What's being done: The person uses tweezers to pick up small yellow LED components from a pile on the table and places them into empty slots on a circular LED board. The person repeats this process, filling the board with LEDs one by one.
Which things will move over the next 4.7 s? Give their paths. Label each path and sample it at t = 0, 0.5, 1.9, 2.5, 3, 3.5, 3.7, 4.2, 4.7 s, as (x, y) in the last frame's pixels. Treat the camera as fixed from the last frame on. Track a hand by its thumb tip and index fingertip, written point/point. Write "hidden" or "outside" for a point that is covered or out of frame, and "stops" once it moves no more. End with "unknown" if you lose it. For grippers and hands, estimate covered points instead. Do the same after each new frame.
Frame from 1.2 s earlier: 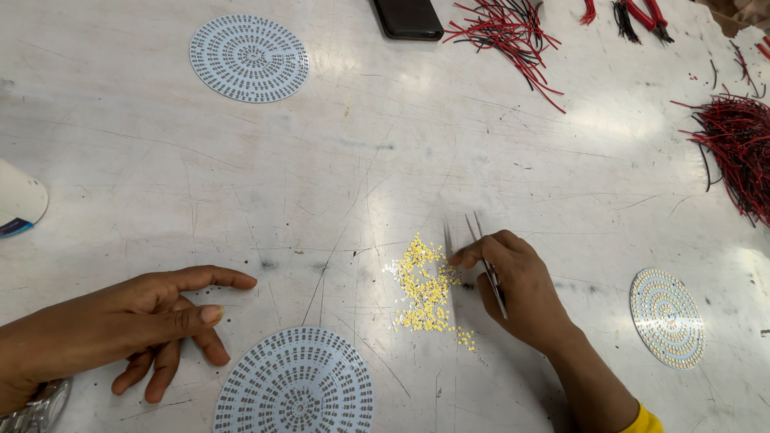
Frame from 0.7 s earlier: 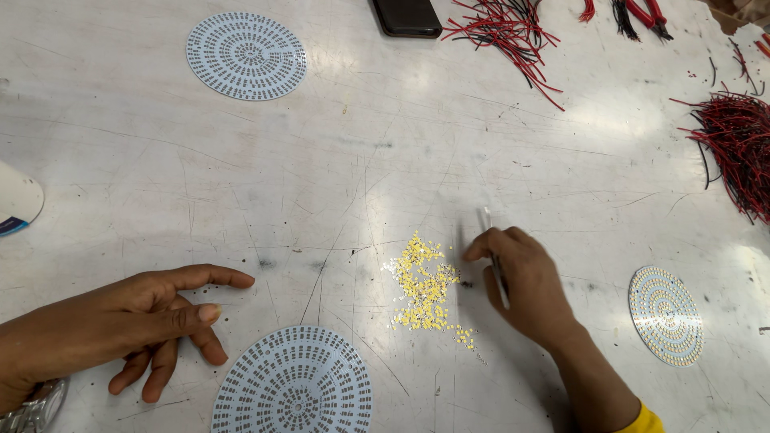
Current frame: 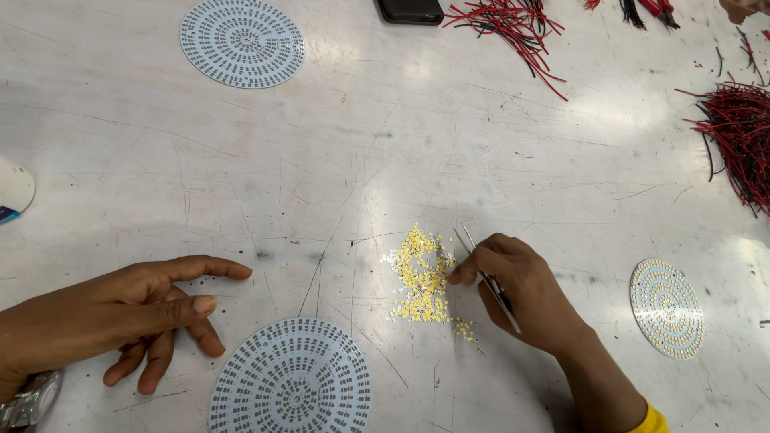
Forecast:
metal tweezers: (488, 280) (502, 276) (512, 283) (495, 298) (499, 297) (510, 292) (515, 286) (503, 289) (491, 300)
right hand: (485, 280)/(472, 280) (496, 272)/(481, 275) (504, 284)/(499, 284) (490, 303)/(484, 302) (491, 296)/(489, 296) (495, 291)/(489, 296) (503, 287)/(501, 292) (495, 293)/(487, 295) (488, 304)/(476, 305)

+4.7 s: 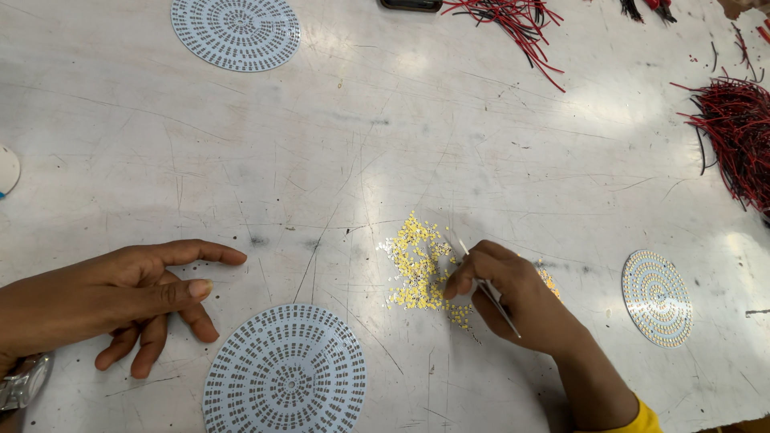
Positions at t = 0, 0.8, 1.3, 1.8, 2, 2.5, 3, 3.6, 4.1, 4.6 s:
metal tweezers: (485, 286) (495, 278) (494, 279) (517, 295) (557, 328) (513, 319) (481, 325) (508, 354) (528, 357) (501, 354)
pile of small yellow LEDs: (420, 265) (420, 266) (420, 265) (422, 269) (424, 272) (425, 270) (422, 269) (423, 278) stops
right hand: (481, 290)/(470, 290) (489, 287)/(474, 280) (482, 285)/(479, 286) (497, 297)/(497, 297) (511, 327)/(530, 323) (471, 322)/(490, 314) (477, 325)/(471, 326) (495, 347)/(490, 346) (506, 353)/(497, 346) (486, 348)/(474, 343)

